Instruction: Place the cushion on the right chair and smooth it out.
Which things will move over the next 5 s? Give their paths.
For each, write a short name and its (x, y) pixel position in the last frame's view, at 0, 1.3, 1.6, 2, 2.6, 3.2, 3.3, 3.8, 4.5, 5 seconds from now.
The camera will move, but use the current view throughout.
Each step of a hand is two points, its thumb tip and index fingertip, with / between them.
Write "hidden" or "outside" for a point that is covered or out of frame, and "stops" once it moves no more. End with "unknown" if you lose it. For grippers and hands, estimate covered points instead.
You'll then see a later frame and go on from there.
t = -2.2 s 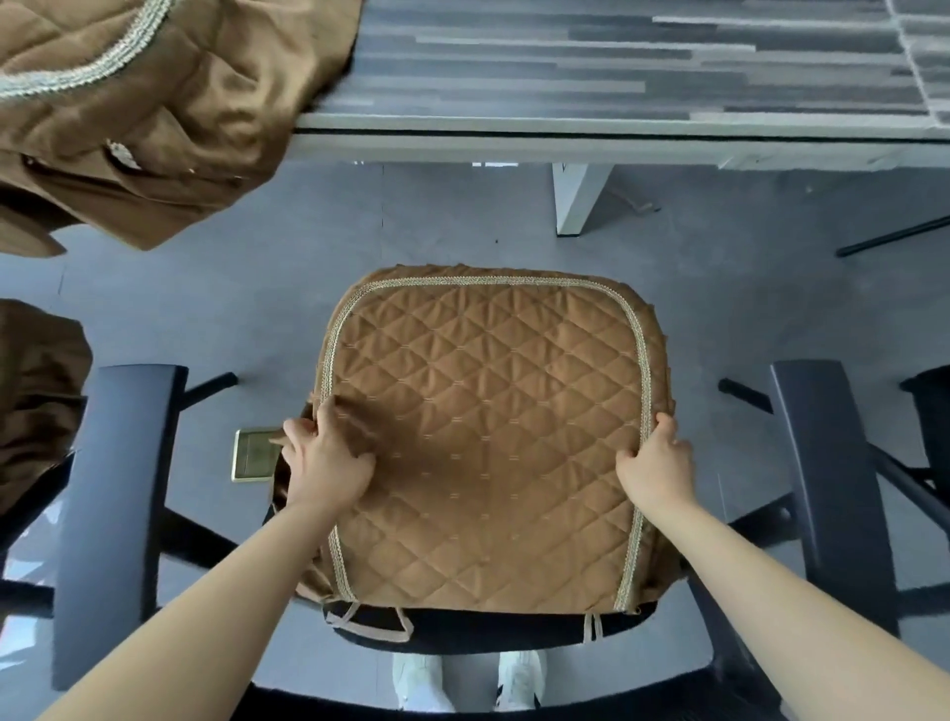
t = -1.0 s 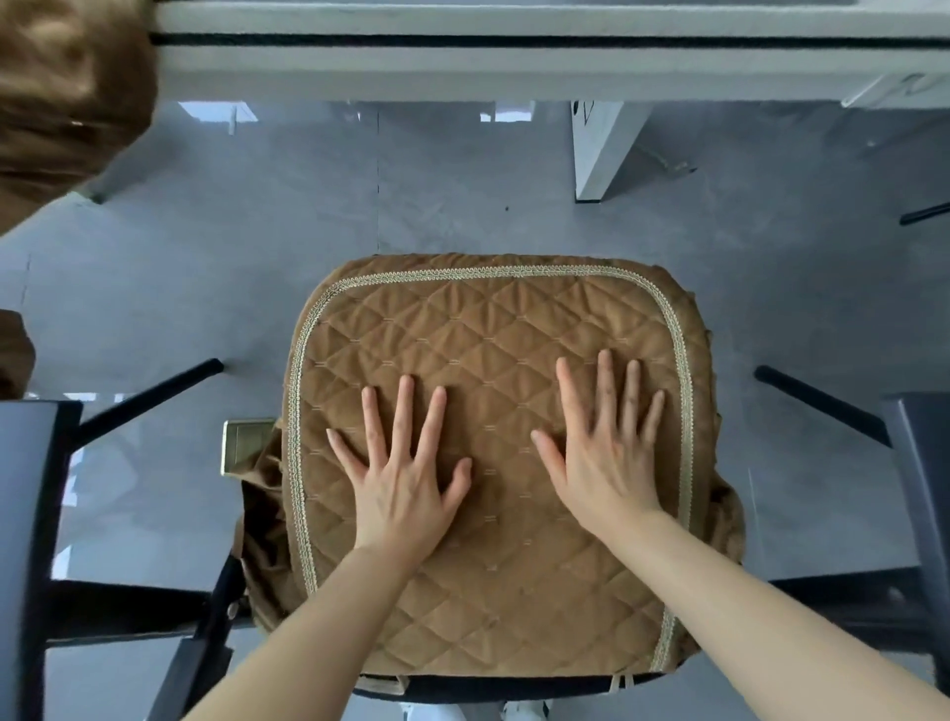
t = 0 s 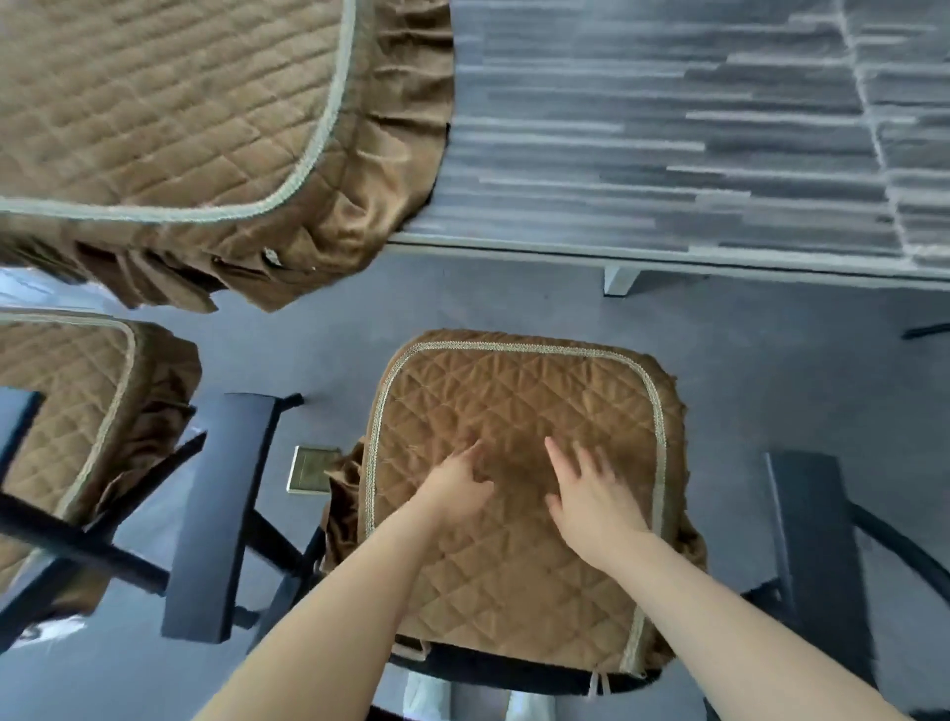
brown quilted cushion: (171, 97) (171, 97) (147, 65) (135, 88) (145, 227) outside outside hidden hidden hidden
left hand: (493, 485)/(482, 441) outside outside outside outside unknown
right hand: (548, 487)/(555, 431) (268, 118)/(322, 154) (210, 90)/(244, 100) (205, 94)/(231, 45) (444, 460)/(454, 270) unknown

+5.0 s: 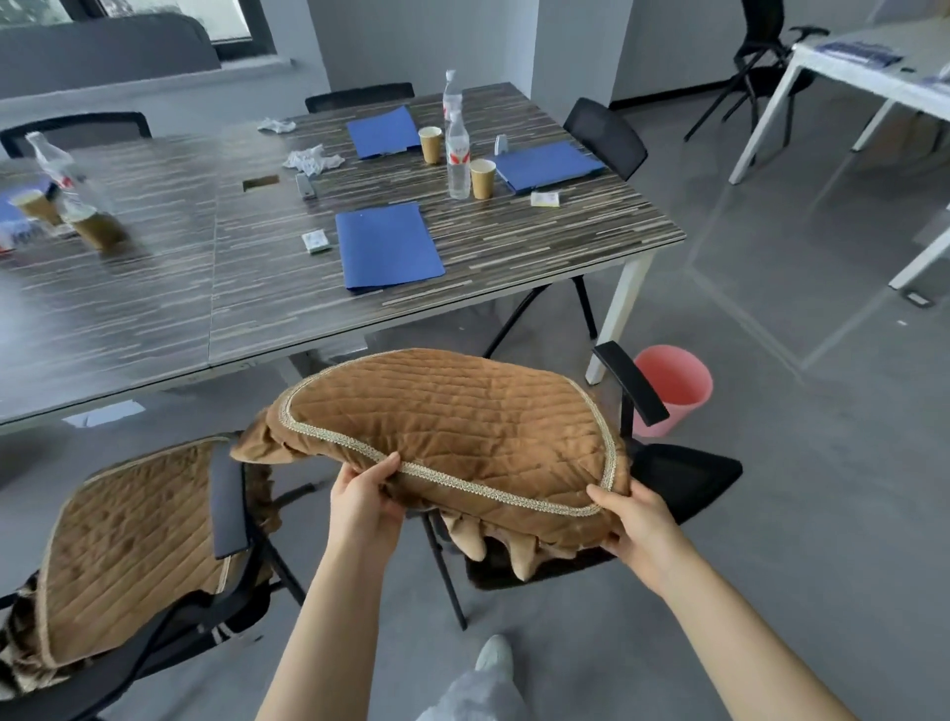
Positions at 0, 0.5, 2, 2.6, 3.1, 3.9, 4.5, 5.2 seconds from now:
brown quilted cushion: (453, 434) (455, 351) (491, 261) (520, 293) (508, 342) (499, 417) (496, 425) (496, 425)
left hand: (401, 465)/(391, 443) (444, 336)/(439, 315) (397, 344)/(353, 358) (419, 356)/(420, 366) (430, 381)/(425, 405) (461, 465)/(425, 453) (477, 441)/(460, 416) (477, 435)/(455, 422)
right hand: (586, 492)/(582, 473) (604, 401)/(606, 396) (567, 234)/(564, 215) (615, 240)/(612, 232) (589, 309)/(590, 299) (568, 397)/(562, 372) (538, 418)/(531, 396) (518, 419)/(517, 394)

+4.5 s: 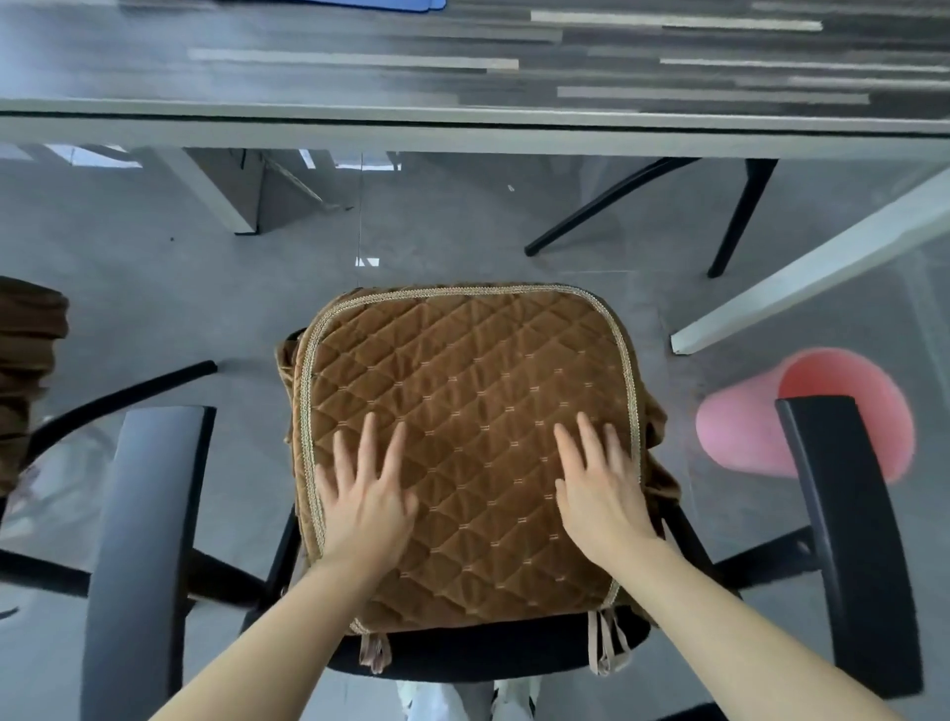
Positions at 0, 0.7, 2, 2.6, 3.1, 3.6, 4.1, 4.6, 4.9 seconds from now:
brown quilted cushion: (468, 453) (468, 453) (468, 453) (469, 452) (478, 439) (477, 471) (478, 488) (491, 517) (491, 524)
left hand: (412, 481)/(395, 416) (421, 458)/(392, 409) (428, 561)/(408, 496) (382, 593)/(372, 593) (365, 535)/(364, 537) (381, 615)/(384, 620) (338, 593)/(295, 576) (357, 627)/(294, 622) (358, 574)/(306, 556)
right hand: (559, 476)/(564, 419) (520, 450)/(538, 392) (542, 486)/(542, 458) (606, 570)/(615, 572) (621, 509)/(613, 501) (623, 612)/(630, 594) (632, 586)/(654, 562) (670, 599)/(671, 589) (650, 536)/(658, 532)

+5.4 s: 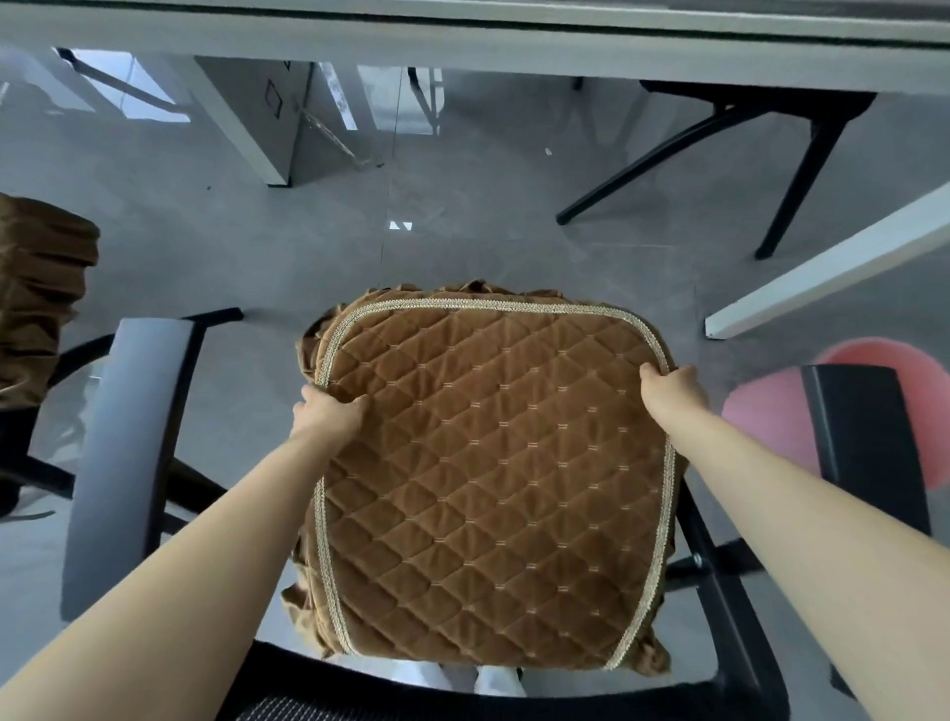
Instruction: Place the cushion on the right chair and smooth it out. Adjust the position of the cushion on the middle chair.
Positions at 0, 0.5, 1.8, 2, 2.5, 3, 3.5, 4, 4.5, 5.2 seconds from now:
brown quilted cushion: (37, 297) (37, 297) (37, 297) (37, 297) (37, 297) (37, 297) (37, 297) (37, 297) outside outside
brown quilted cushion: (493, 479) (499, 474) (519, 434) stops
left hand: (366, 394)/(311, 392) (364, 388)/(313, 385) (363, 574)/(348, 525) (284, 624)/(301, 572) unknown
right hand: (652, 367)/(675, 380) (640, 358)/(679, 365) (582, 515)/(606, 452) (510, 566)/(528, 496) unknown

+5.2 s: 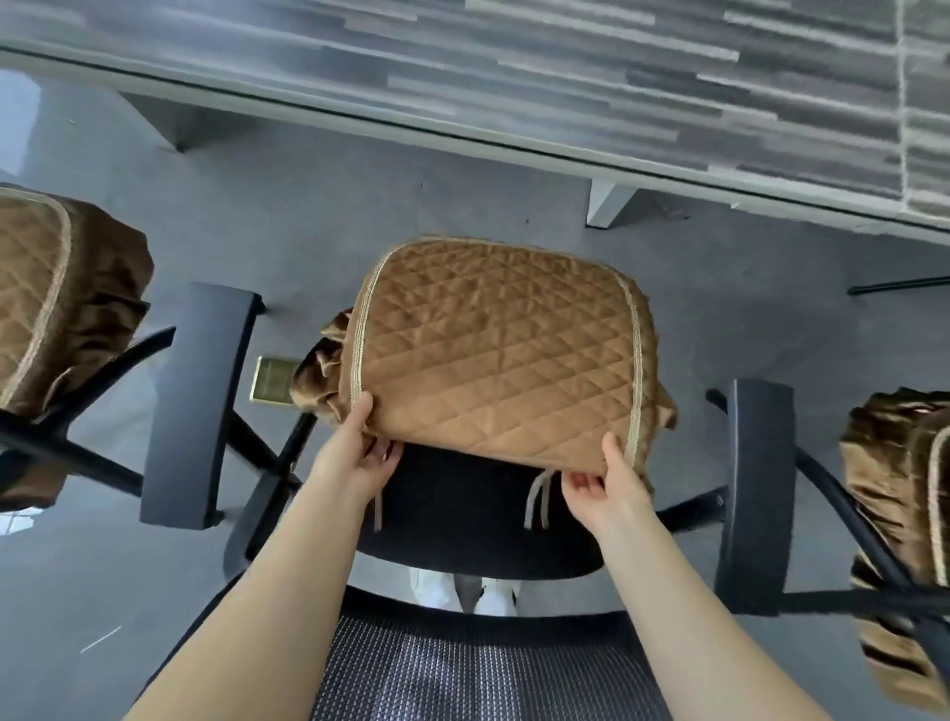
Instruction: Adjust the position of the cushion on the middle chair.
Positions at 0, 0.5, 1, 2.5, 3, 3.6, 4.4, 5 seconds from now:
brown quilted cushion: (500, 354) (491, 386) (487, 406) (480, 432) (484, 439) (486, 442) (492, 407) (492, 407)
left hand: (379, 391)/(378, 398) (372, 482)/(373, 482) (364, 487)/(343, 498) (372, 411)/(326, 386) (385, 355)/(348, 340) (393, 359)/(352, 349) (447, 390)/(447, 340) (404, 528)/(392, 461)
right hand: (602, 424)/(588, 437) (584, 493)/(575, 499) (585, 517)/(590, 517) (600, 408)/(641, 398) (621, 378)/(660, 381) (626, 373)/(658, 384) (517, 385)/(514, 337) (599, 510)/(612, 458)

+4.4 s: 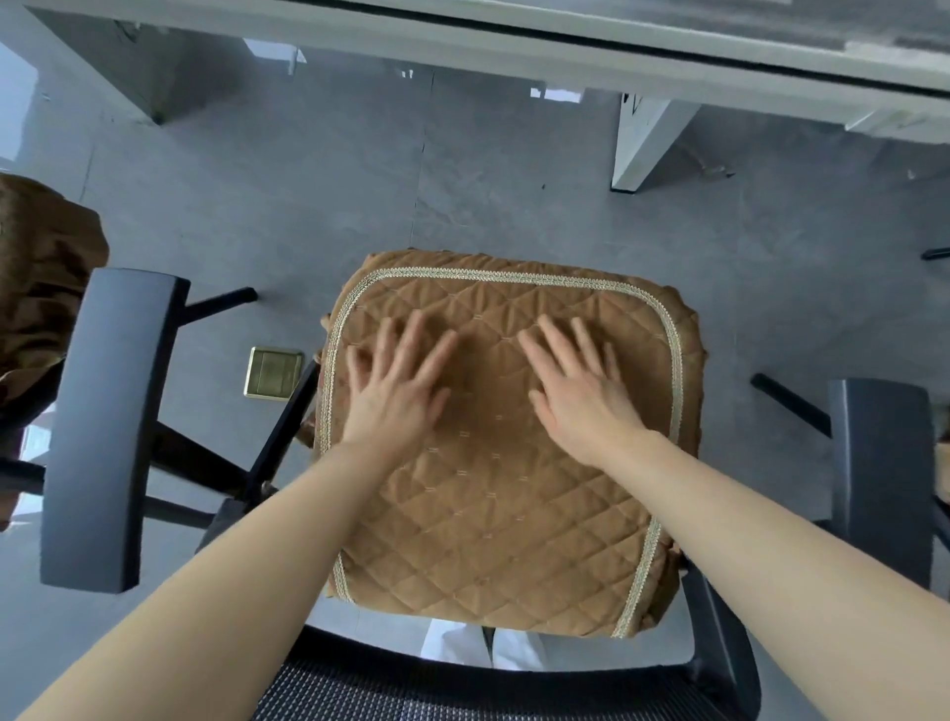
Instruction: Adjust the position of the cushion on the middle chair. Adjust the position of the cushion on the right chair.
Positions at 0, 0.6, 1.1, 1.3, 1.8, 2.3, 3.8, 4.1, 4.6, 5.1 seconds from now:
brown quilted cushion: (37, 290) (37, 290) (37, 290) (37, 290) (37, 290) (37, 290) outside (24, 337) outside (5, 367)
left hand: (448, 391)/(447, 331) (393, 572)/(379, 485) outside unknown
right hand: (534, 384)/(529, 325) (644, 549)/(658, 479) outside/(398, 719) unknown

